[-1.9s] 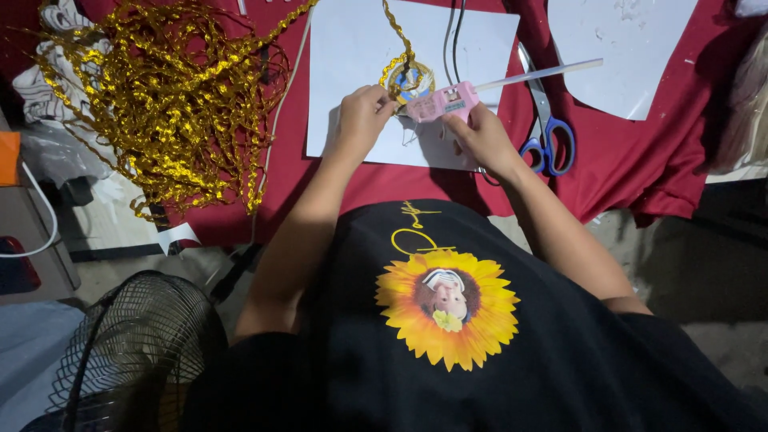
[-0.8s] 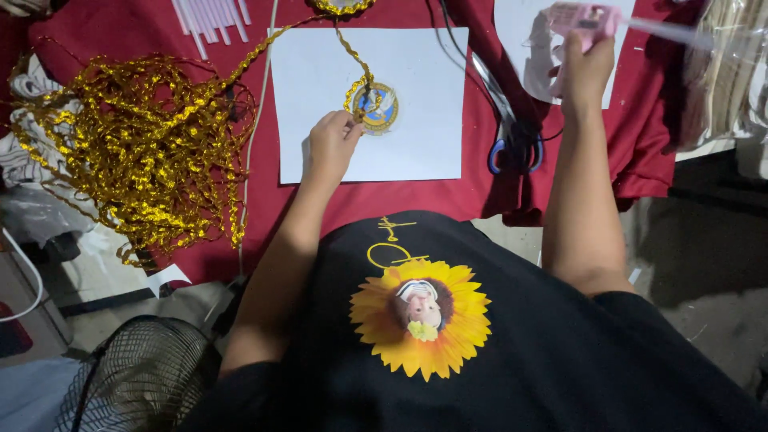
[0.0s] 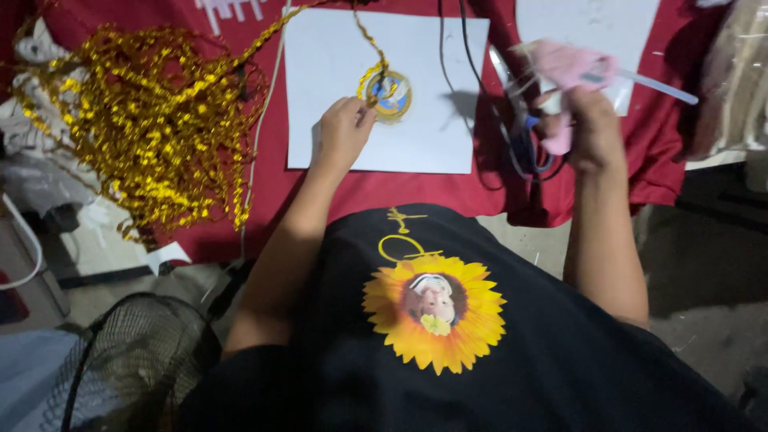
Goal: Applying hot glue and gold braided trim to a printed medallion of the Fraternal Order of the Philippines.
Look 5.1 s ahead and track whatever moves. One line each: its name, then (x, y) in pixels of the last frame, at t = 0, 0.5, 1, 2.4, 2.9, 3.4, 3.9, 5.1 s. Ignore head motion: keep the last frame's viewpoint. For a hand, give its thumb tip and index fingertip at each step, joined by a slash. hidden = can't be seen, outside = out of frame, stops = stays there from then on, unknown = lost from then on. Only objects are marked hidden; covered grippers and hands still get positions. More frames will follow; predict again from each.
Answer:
pink hot glue gun: (571, 72) (416, 117) (408, 116) (409, 115) (411, 115) (417, 114) (424, 115) (440, 113)
right hand: (576, 91)/(562, 95) (433, 128)/(435, 125) (426, 124)/(432, 125) (425, 123)/(433, 130) (427, 122)/(435, 129) (432, 123)/(441, 130) (438, 125)/(447, 132) (456, 120)/(460, 124)

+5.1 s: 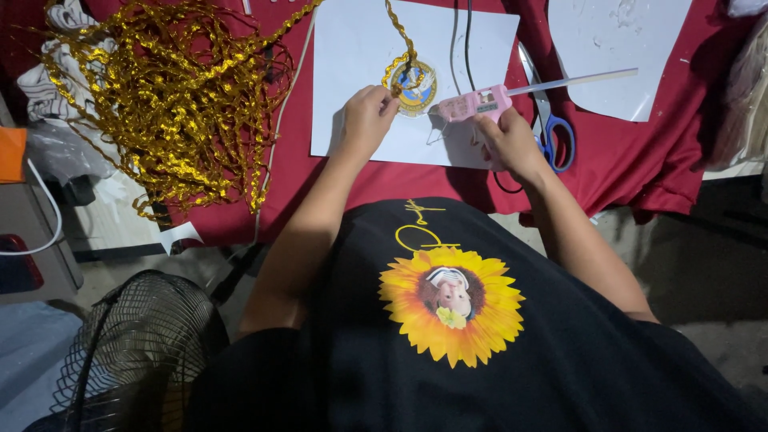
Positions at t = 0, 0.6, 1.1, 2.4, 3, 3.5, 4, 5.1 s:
pink hot glue gun: (479, 104) (487, 100) (488, 96) (647, 85) (629, 92) stops
gold braided trim: (409, 52) (409, 52) (409, 52) (410, 54) (411, 56) (412, 57) (414, 56) (424, 67)
left hand: (397, 101)/(389, 103) (397, 101)/(388, 103) (397, 102)/(388, 104) (396, 103)/(386, 105) (398, 104)/(388, 108) (399, 107)/(389, 109) (400, 105)/(391, 107) (393, 122)/(399, 112)
right hand: (477, 117)/(480, 121) (486, 112)/(487, 117) (484, 109)/(488, 112) (651, 88)/(627, 93) (616, 102)/(613, 125) (580, 42)/(591, 33) (601, 18)/(598, 26) (442, 121)/(442, 119)

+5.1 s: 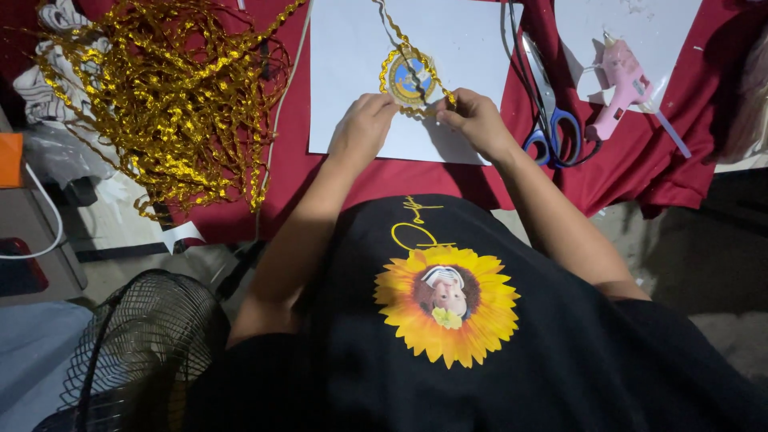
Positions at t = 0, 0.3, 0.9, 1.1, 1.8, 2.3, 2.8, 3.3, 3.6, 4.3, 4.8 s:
gold braided trim: (420, 60) (423, 58) (425, 55) (425, 54) (425, 53) (420, 55) (411, 56) (409, 56) (408, 54) (408, 53) (401, 54)
left hand: (389, 117)/(395, 107) (386, 127)/(401, 108) (392, 129)/(404, 110) (391, 129)/(405, 107) (398, 127)/(413, 106) (400, 125)/(414, 105) (399, 125)/(415, 105) (403, 127)/(420, 105) stops
right hand: (439, 115)/(439, 113) (443, 117)/(445, 114) (445, 105)/(447, 104) (444, 103)/(446, 100) (443, 95)/(445, 86) (445, 88)/(446, 78) (445, 80)/(446, 76) (444, 83)/(446, 73) (437, 93)/(449, 74) (441, 83)/(445, 76) (441, 79)/(441, 71)

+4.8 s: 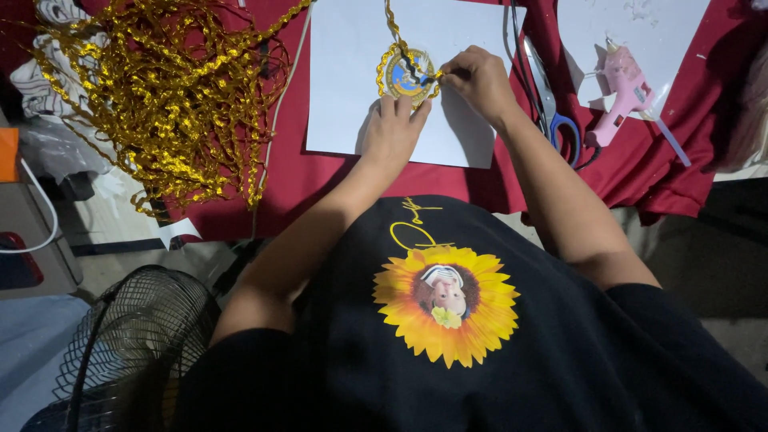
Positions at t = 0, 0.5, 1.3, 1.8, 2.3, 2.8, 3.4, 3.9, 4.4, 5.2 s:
left hand: (409, 124)/(426, 100) (407, 125)/(426, 100) (407, 125)/(426, 100) (409, 125)/(426, 101) (402, 124)/(419, 96) (390, 125)/(397, 103) (385, 125)/(396, 103) (386, 130)/(398, 105) (387, 130)/(398, 106) (383, 123)/(395, 106)
right hand: (445, 79)/(445, 70) (443, 78)/(443, 69) (444, 81)/(447, 72) (441, 78)/(443, 71) (439, 85)/(447, 72) (433, 91)/(445, 71) (442, 78)/(445, 76) (452, 82)/(461, 76) (425, 141)/(419, 125) (448, 100)/(455, 87)

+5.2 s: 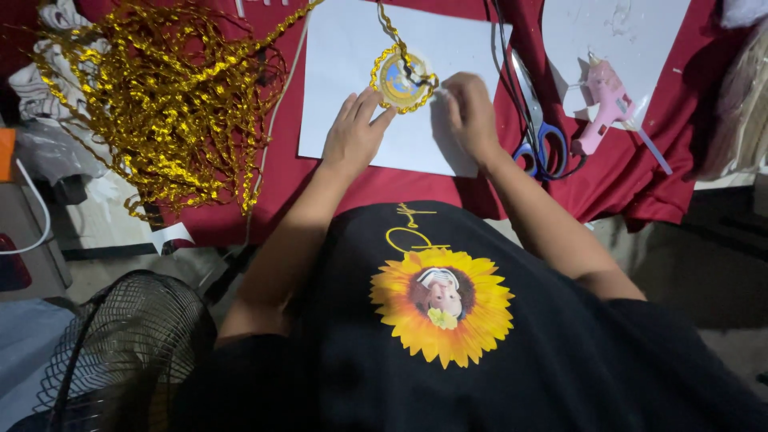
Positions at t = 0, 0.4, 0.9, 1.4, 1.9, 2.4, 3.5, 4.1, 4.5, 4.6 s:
gold braided trim: (403, 53) (394, 51) (393, 50) stops
left hand: (379, 123)/(391, 107) (371, 115)/(385, 103) (375, 120)/(380, 104) (415, 129)/(415, 120) (417, 128)/(417, 117) (419, 123)/(418, 113) (407, 129)/(418, 125) (429, 144)/(423, 132) (374, 73)/(363, 63) (379, 77)/(367, 64)
right hand: (443, 102)/(450, 88) (429, 87)/(430, 79) (427, 83)/(433, 78) (425, 81)/(431, 73) (427, 80)/(432, 73) (432, 72)/(435, 67) (424, 129)/(423, 118) (429, 122)/(433, 126) (434, 116)/(429, 117) (437, 115)/(430, 117)

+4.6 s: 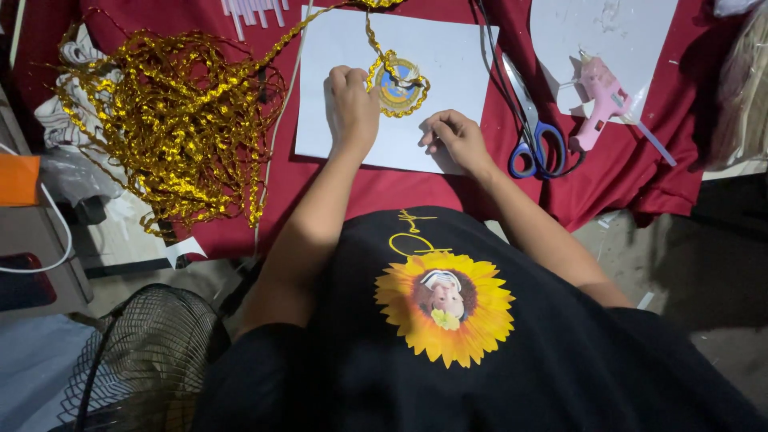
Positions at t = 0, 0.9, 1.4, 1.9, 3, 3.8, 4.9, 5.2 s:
pink hot glue gun: (602, 94) (602, 94) (602, 94) (602, 94) (614, 81) (657, 50) (443, 106) (440, 105)
round blue and gold printed medallion: (397, 84) (394, 85) (305, 60) (372, 109) (394, 87) (383, 92) stops
gold braided trim: (388, 59) (384, 55) (301, 40) (369, 81) (379, 57) (364, 68) stops
left hand: (376, 90)/(364, 78) (371, 82)/(346, 46) (302, 67)/(303, 50) (348, 89)/(337, 65) (398, 109)/(389, 100) (385, 114)/(380, 111) stops
right hand: (434, 123)/(428, 125) (436, 118)/(433, 131) (411, 128)/(410, 126) (443, 106)/(449, 71) (616, 97)/(618, 112) (627, 68)/(626, 64) (443, 118)/(449, 119) (440, 118)/(447, 118)

